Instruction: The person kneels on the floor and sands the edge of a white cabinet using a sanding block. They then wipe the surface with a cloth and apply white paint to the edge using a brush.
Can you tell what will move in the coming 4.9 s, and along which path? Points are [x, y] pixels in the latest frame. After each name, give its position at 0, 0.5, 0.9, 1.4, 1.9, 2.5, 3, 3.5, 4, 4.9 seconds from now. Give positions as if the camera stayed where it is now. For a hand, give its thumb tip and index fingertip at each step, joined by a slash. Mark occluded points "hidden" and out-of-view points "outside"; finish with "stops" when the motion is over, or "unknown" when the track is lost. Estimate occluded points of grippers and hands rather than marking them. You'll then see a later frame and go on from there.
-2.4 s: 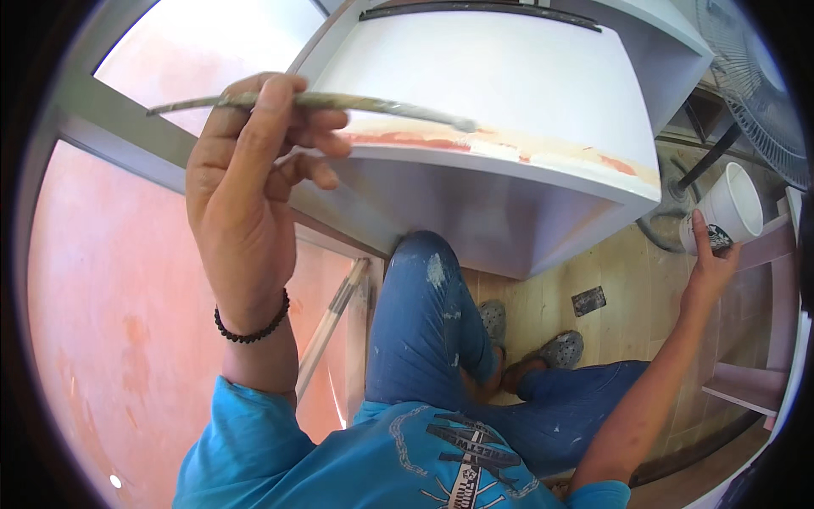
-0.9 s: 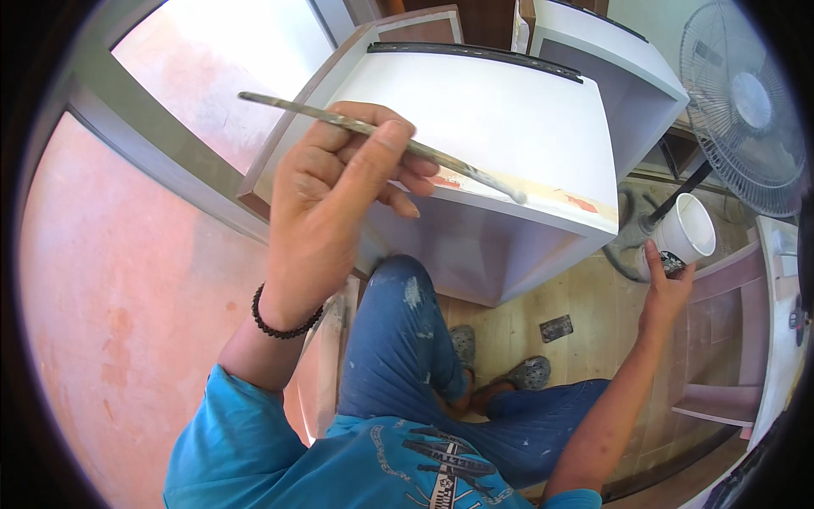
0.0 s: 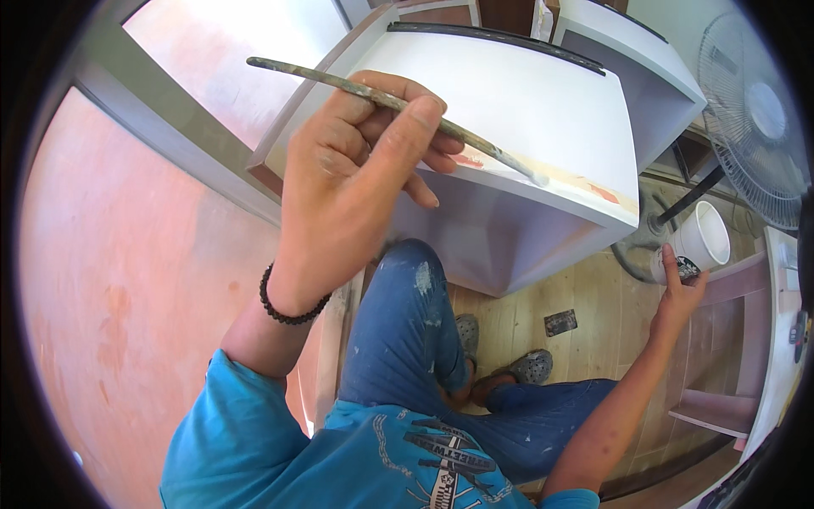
thin paint-stained paintbrush: [401, 106] [278, 124] [392, 104] [355, 106] [375, 99] [270, 211] [310, 226] [297, 199] [296, 191] [476, 128]
left hand: [424, 102]/[435, 102] [254, 112]/[280, 104] [412, 98]/[425, 98] [336, 91]/[357, 92] [395, 95]/[407, 95] [283, 207]/[291, 177] [332, 223]/[344, 192] [326, 198]/[345, 170] [315, 189]/[338, 165] [491, 117]/[501, 124]

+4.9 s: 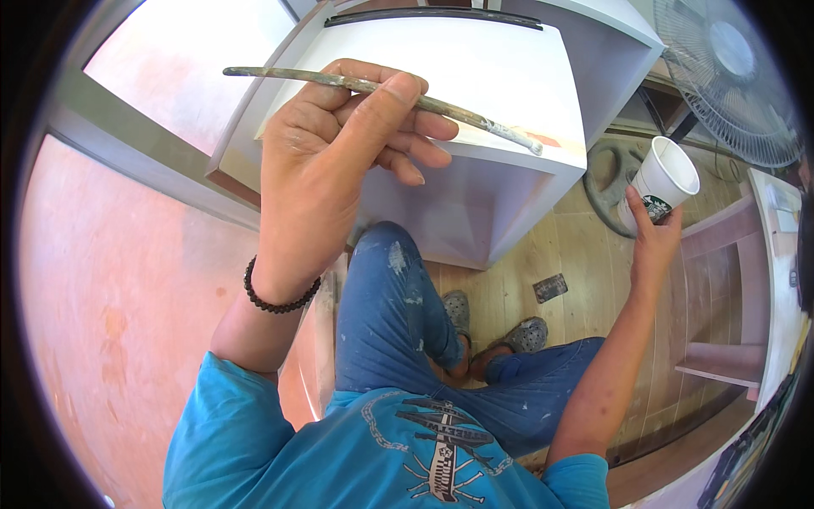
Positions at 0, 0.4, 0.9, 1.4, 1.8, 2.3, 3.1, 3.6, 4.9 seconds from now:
thin paint-stained paintbrush: [388, 92] [446, 77] [397, 86] [290, 100] [214, 117] [441, 76] [424, 80] [322, 95] [538, 309]
white Starbucks paper cup: [659, 185] [661, 185] [661, 185] [659, 186] [660, 186] [662, 188] [667, 189] [666, 188] [645, 250]
left hand: [393, 77]/[417, 85] [480, 73]/[481, 84] [415, 73]/[423, 86] [293, 84]/[312, 94] [196, 109]/[214, 103] [477, 73]/[478, 76] [464, 82]/[468, 85] [339, 83]/[352, 90] [570, 306]/[587, 280]
right hand: [630, 190]/[654, 181] [631, 187]/[655, 180] [633, 189]/[655, 180] [632, 191]/[657, 180] [635, 194]/[658, 185] [635, 189]/[658, 183] [638, 191]/[662, 182] [637, 192]/[661, 184] [613, 240]/[678, 208]

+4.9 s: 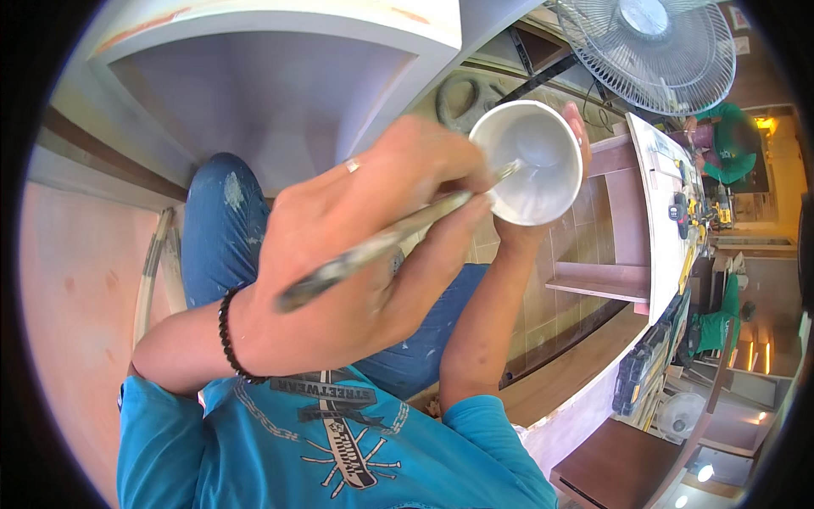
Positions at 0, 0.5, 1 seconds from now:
thin paint-stained paintbrush: [413, 224] [496, 183] [553, 157]
left hand: [456, 217]/[480, 181] [498, 172]/[522, 151] [491, 154]/[520, 141]
right hand: [486, 152]/[570, 123] [478, 145]/[558, 108] [478, 140]/[551, 102]

